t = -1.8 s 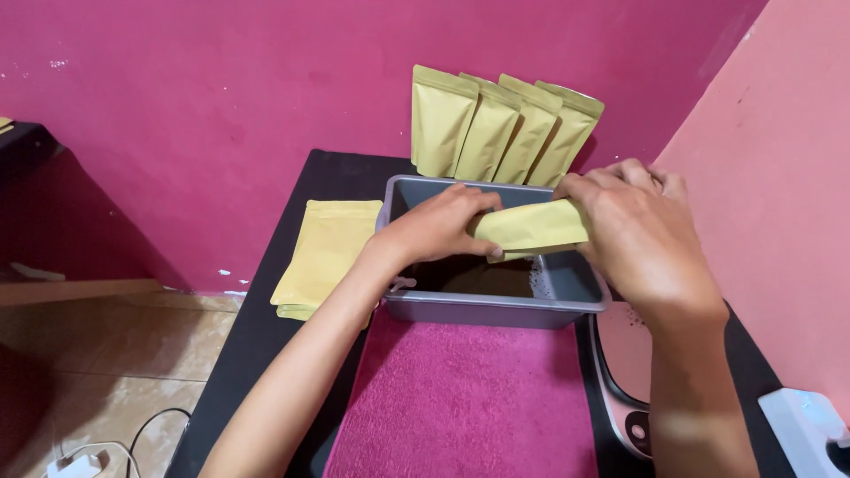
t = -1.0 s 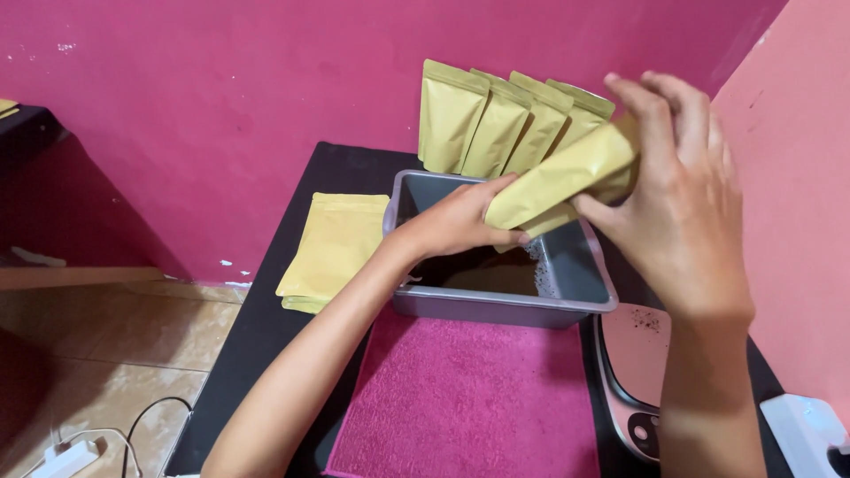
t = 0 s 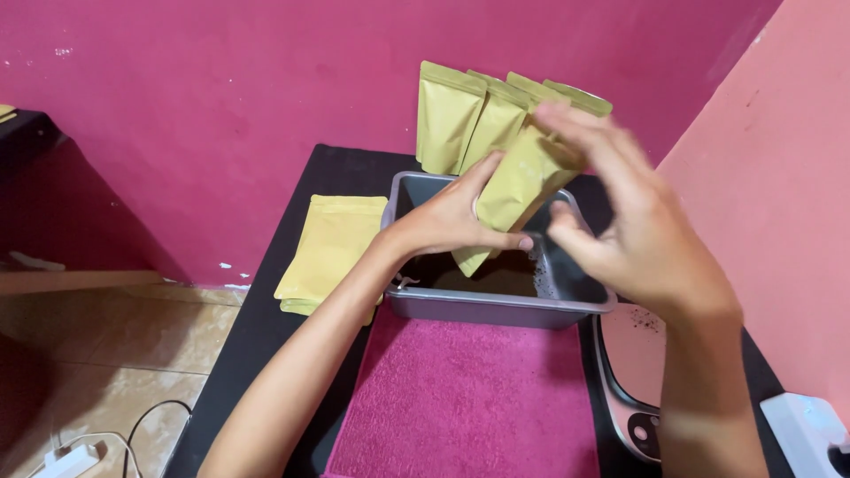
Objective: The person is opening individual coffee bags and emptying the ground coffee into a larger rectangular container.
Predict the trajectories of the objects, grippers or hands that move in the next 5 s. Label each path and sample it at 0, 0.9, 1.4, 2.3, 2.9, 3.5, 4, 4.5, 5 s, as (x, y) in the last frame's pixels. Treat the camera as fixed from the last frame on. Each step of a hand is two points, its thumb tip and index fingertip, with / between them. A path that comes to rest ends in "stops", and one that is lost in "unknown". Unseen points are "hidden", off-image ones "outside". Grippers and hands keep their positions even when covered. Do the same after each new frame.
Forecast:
yellow kraft coffee pouch: (518, 193) (511, 186) (523, 185) (517, 183) (522, 179) (547, 184) (548, 185) (553, 185) (555, 208)
left hand: (529, 246)/(508, 154) (544, 221)/(516, 132) (542, 230)/(521, 136) (543, 221)/(523, 122) (558, 218)/(520, 96) (555, 202)/(526, 141) (552, 196)/(521, 149) (553, 189)/(519, 139) (548, 198)/(514, 170)
right hand: (561, 203)/(547, 112) (557, 179)/(611, 64) (547, 186)/(707, 33) (534, 212)/(552, 118) (528, 216)/(529, 138) (582, 198)/(567, 156) (590, 199)/(562, 165) (580, 192)/(578, 166) (570, 195)/(573, 185)

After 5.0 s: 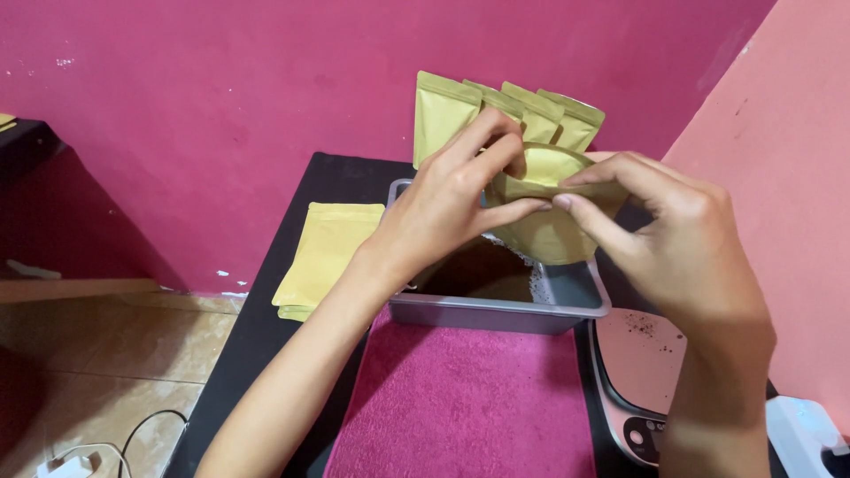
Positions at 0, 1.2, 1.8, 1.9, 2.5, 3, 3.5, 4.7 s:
yellow kraft coffee pouch: (551, 212) (585, 202) (545, 246) (542, 275) (559, 320) (562, 326) (575, 322) (532, 325)
left hand: (544, 203)/(511, 175) (504, 211)/(487, 198) (526, 190)/(500, 210) (538, 204)/(526, 223) (561, 244)/(546, 253) (564, 244)/(515, 254) (551, 261)/(519, 275) (528, 244)/(469, 246)
right hand: (565, 200)/(568, 190) (630, 184)/(645, 179) (611, 198)/(612, 169) (580, 216)/(579, 197) (562, 218)/(581, 261) (555, 236)/(523, 255) (580, 218)/(543, 236) (569, 271)/(583, 268)

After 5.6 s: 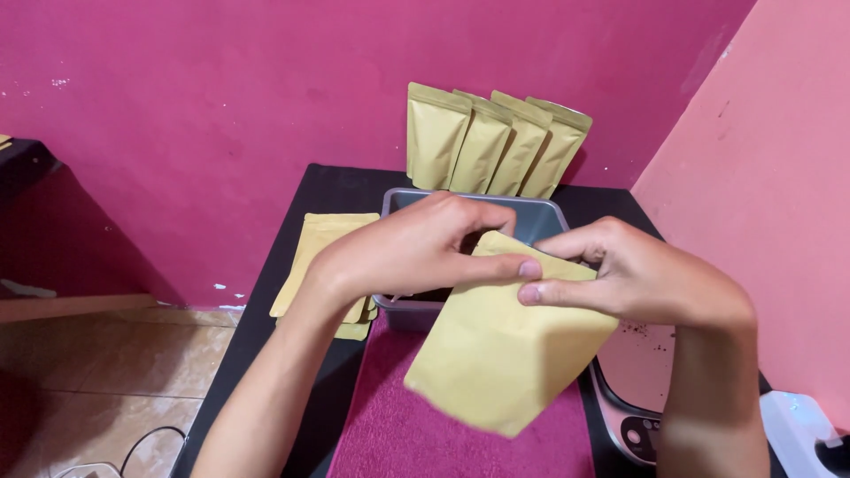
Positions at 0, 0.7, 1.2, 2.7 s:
yellow kraft coffee pouch: (507, 335) (506, 309) (516, 286) (505, 324)
left hand: (535, 270)/(472, 261) (534, 239)/(530, 251) (532, 221)/(524, 239) (493, 235)/(473, 253)
right hand: (522, 296)/(584, 290) (543, 256)/(615, 272) (550, 249)/(566, 275) (539, 259)/(566, 291)

